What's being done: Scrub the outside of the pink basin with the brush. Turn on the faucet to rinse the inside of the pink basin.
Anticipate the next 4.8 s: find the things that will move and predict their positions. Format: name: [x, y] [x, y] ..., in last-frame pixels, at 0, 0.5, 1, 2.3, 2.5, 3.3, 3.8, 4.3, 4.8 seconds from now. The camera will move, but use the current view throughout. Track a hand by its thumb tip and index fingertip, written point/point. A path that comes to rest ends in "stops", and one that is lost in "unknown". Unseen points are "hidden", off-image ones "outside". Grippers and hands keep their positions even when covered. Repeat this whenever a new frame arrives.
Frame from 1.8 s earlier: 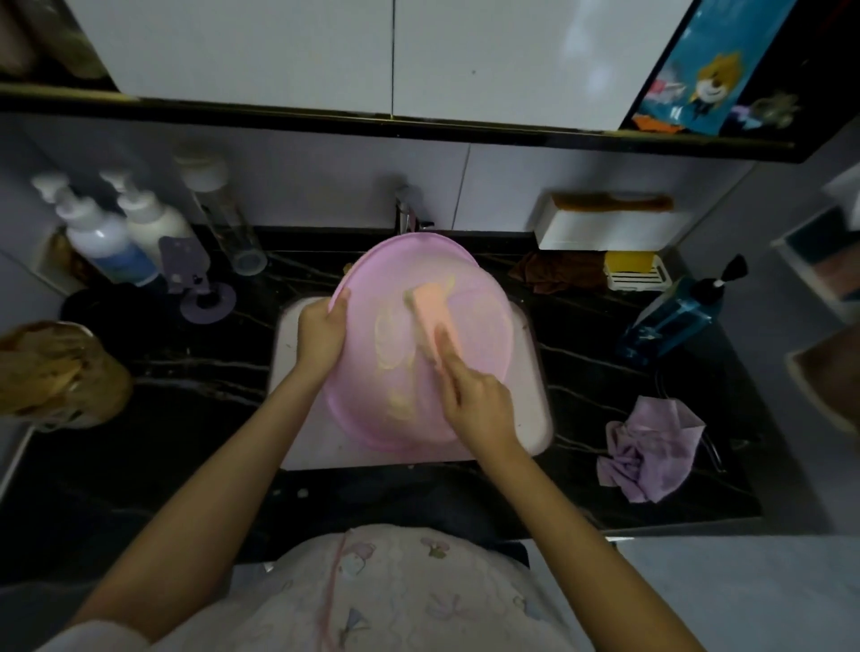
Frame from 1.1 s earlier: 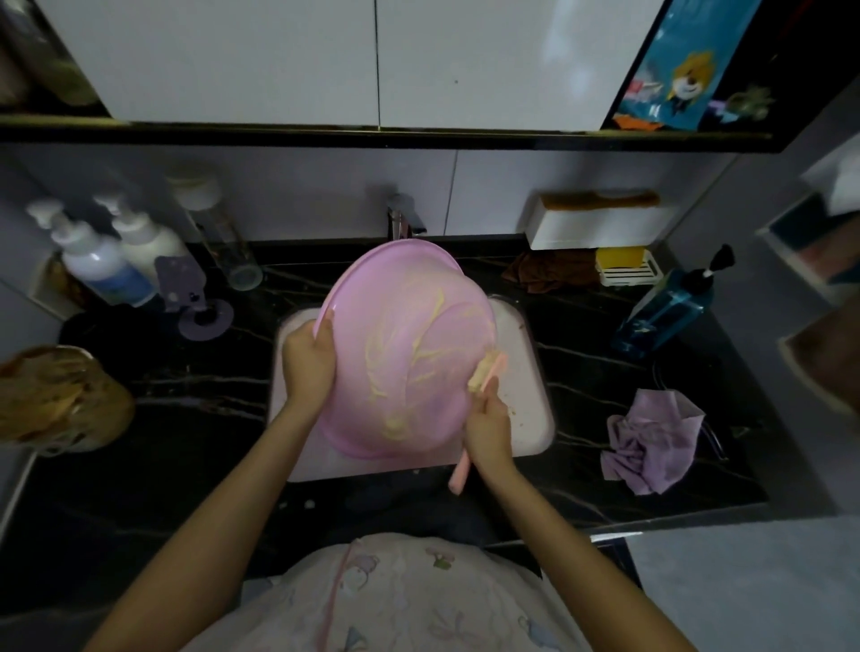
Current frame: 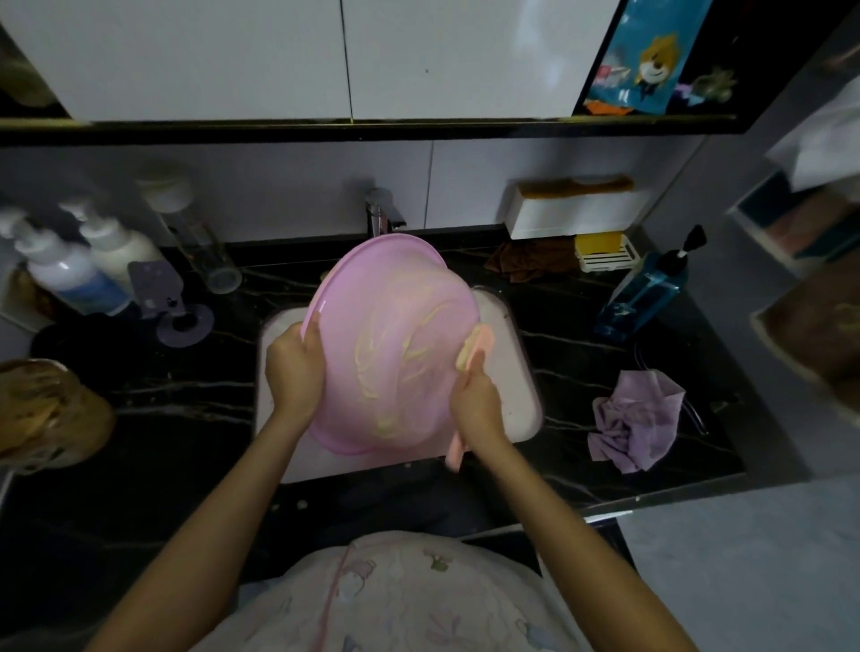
pink plastic basin: [390, 344] [388, 340] [400, 334] [392, 331] [402, 336] [422, 362] [357, 360] [376, 380] [372, 382]
peach-handled scrub brush: [472, 378] [461, 425] hidden [392, 421] [442, 447] [550, 295] [502, 329] [416, 270] [373, 222]
left hand: [308, 313]/[319, 344] [304, 313]/[310, 347] [336, 304]/[334, 335] [342, 286]/[337, 309] [354, 286]/[351, 312] [400, 382]/[377, 364] [346, 438]/[357, 436] [368, 446]/[356, 416] [345, 320]/[361, 330]
right hand: [463, 367]/[486, 334] [462, 413]/[450, 420] unknown

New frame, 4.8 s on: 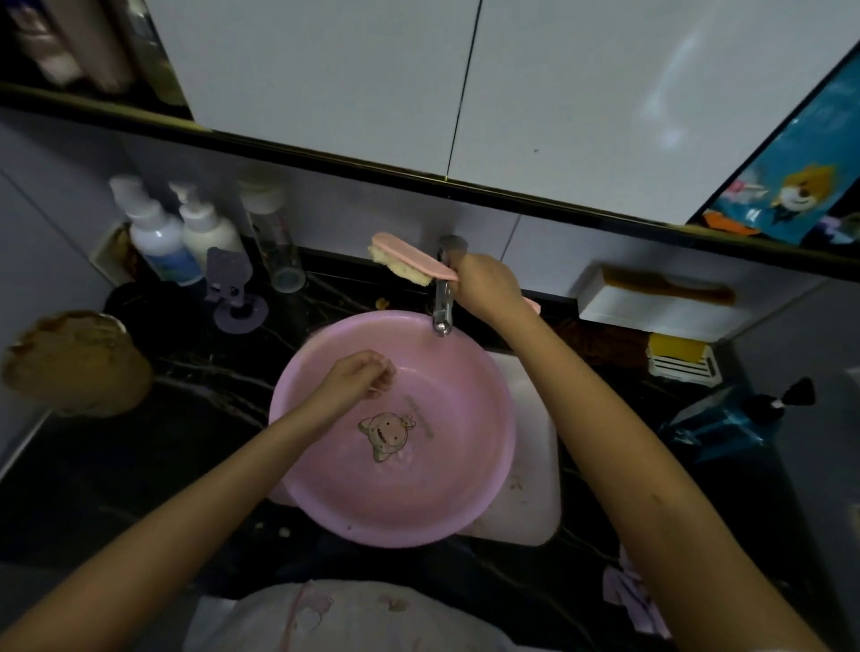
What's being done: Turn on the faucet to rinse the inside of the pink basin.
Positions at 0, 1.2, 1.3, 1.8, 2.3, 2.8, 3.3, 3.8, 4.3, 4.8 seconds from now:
peach-handled scrub brush: [439, 272] [436, 254] [436, 254] [426, 253] [416, 251] [419, 247] [421, 248] [421, 249] [423, 247] [451, 276]
left hand: [383, 362]/[394, 377] [438, 337]/[449, 340] [442, 336]/[453, 343] unknown

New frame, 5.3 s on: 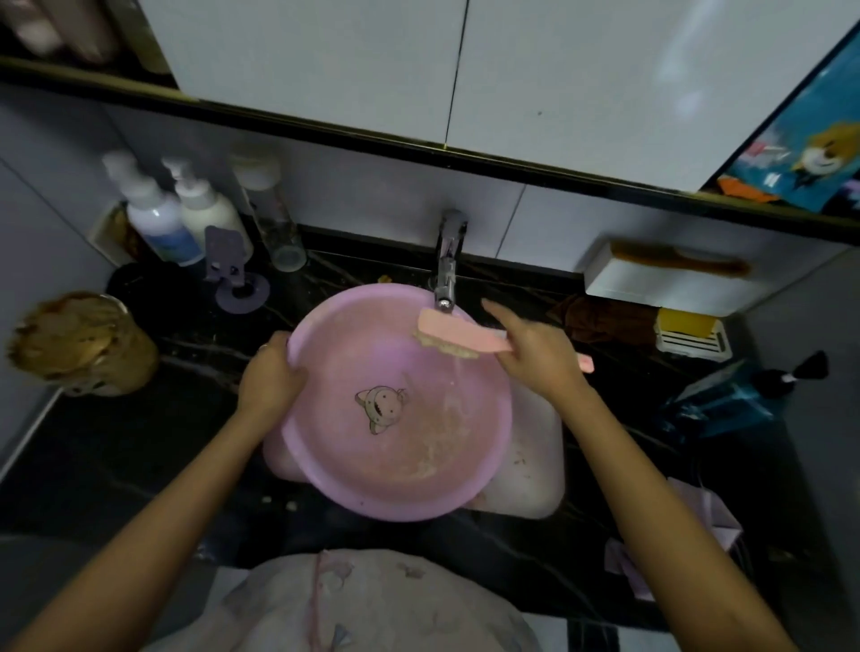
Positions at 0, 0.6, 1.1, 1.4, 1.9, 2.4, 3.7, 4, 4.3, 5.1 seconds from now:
pink plastic basin: [396, 401] [396, 395] [396, 396] [396, 395] [395, 394] [378, 387] [384, 384] [385, 385] [381, 388] [380, 397]
peach-handled scrub brush: [492, 341] [425, 217] [425, 233] [424, 221] [423, 218] [462, 361] [446, 453] [449, 399] [434, 317] [433, 318]
left hand: [300, 369]/[291, 341] [307, 344]/[309, 312] [308, 343]/[311, 312] [308, 344]/[312, 315] [312, 339]/[320, 311] [299, 324]/[314, 284] [310, 319]/[327, 273] [308, 316]/[319, 263] [306, 312]/[322, 259] [314, 305]/[348, 265]
right hand: [493, 342]/[487, 301] [442, 230]/[447, 236] [444, 239]/[453, 231] [443, 236]/[447, 238] [443, 233]/[447, 237] [464, 371]/[441, 341] [464, 456]/[438, 439] [457, 405]/[448, 395] [442, 328]/[444, 322] [422, 324]/[424, 308]

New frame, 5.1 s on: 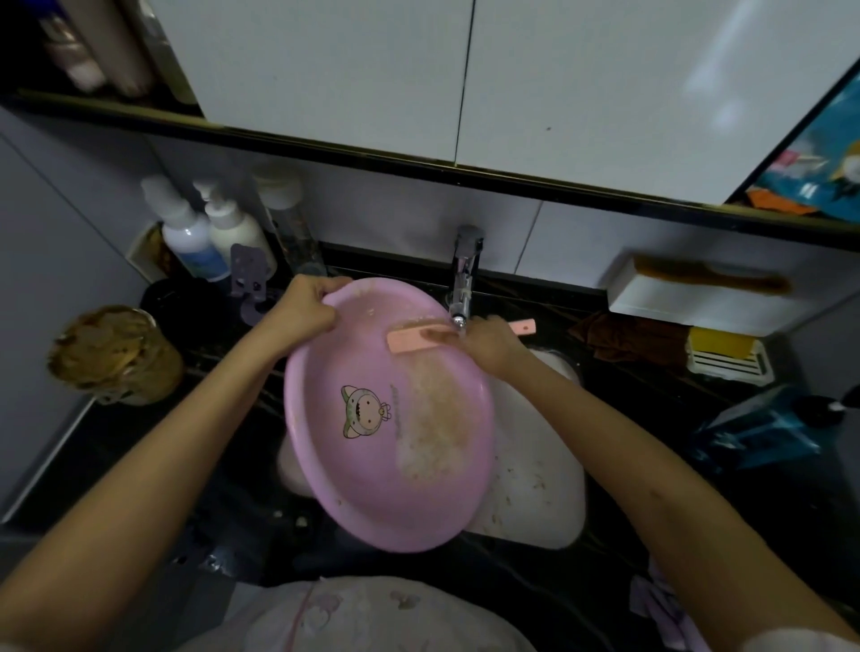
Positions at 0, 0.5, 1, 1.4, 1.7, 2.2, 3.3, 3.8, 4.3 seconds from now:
peach-handled scrub brush: [447, 335] [444, 335] [442, 326] [463, 433] [439, 497] [374, 479] [433, 524] [478, 419] [442, 505]
left hand: [327, 321]/[362, 281] [329, 322]/[364, 287] [334, 321]/[364, 285] [332, 317]/[361, 283] [327, 321]/[362, 286] [327, 320]/[364, 291] [318, 330]/[351, 298] stops
right hand: [435, 341]/[439, 324] [448, 359]/[429, 320] [455, 351]/[425, 311] [487, 441]/[463, 415] [454, 501]/[429, 480] [368, 479]/[338, 458] [450, 539]/[428, 508] [474, 428]/[464, 393] [462, 509]/[438, 493]

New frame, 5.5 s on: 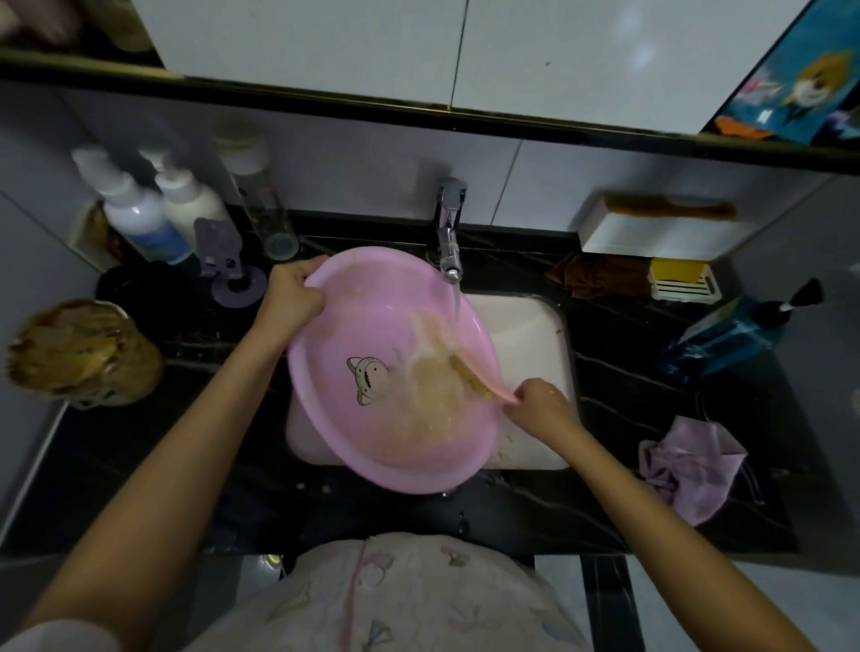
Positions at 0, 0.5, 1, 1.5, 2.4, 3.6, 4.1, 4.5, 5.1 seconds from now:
pink plastic basin: [395, 370] [409, 375] [492, 389] [543, 359] [540, 340] [418, 361] stops
peach-handled scrub brush: [499, 390] [529, 375] [652, 330] [691, 271] [728, 278] [478, 343] [467, 298] [479, 334] [476, 381]
left hand: [310, 305]/[348, 266] [310, 314]/[336, 280] [387, 377]/[401, 352] [438, 364]/[438, 366] [442, 361]/[436, 344] [358, 259]/[379, 224] [362, 254]/[381, 218] [358, 255]/[378, 219] [355, 261]/[372, 226]
right hand: [507, 404]/[513, 407] [507, 394]/[515, 391] [615, 356]/[615, 346] [625, 309]/[628, 298] [652, 304]/[657, 287] [465, 337]/[479, 334] [470, 309]/[467, 293] [463, 338]/[486, 342] [471, 379]/[477, 376]

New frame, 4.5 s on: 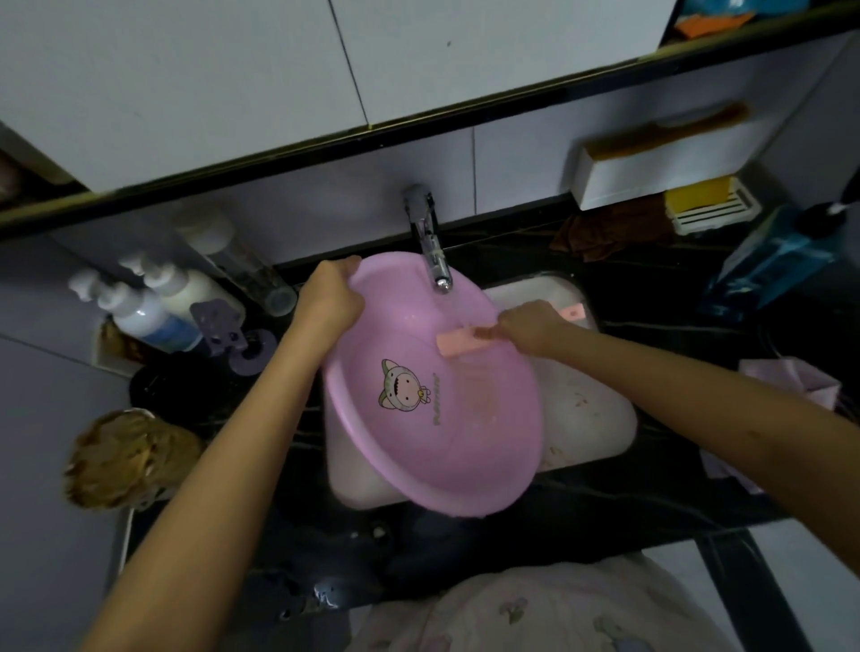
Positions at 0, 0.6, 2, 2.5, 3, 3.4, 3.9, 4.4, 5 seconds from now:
pink plastic basin: [433, 384] [431, 385] [431, 387] [425, 393] [423, 391] [404, 390] [381, 377] [400, 377] [402, 373]
peach-handled scrub brush: [492, 333] [502, 382] [522, 397] [525, 396] [428, 484] [527, 368] [471, 353] [478, 328] [457, 455]
left hand: [339, 297]/[350, 253] [337, 304]/[347, 262] [335, 308]/[343, 265] [323, 334]/[332, 285] [321, 352]/[330, 299] [306, 377]/[303, 318] [296, 395]/[284, 400] [308, 351]/[307, 343] [311, 359]/[311, 343]
right hand: [475, 343]/[502, 339] [495, 383]/[504, 376] [509, 393]/[532, 384] [519, 393]/[516, 383] [426, 478]/[395, 461] [528, 388]/[533, 354] [479, 371]/[479, 345] [475, 335]/[467, 290] [461, 452]/[448, 442]

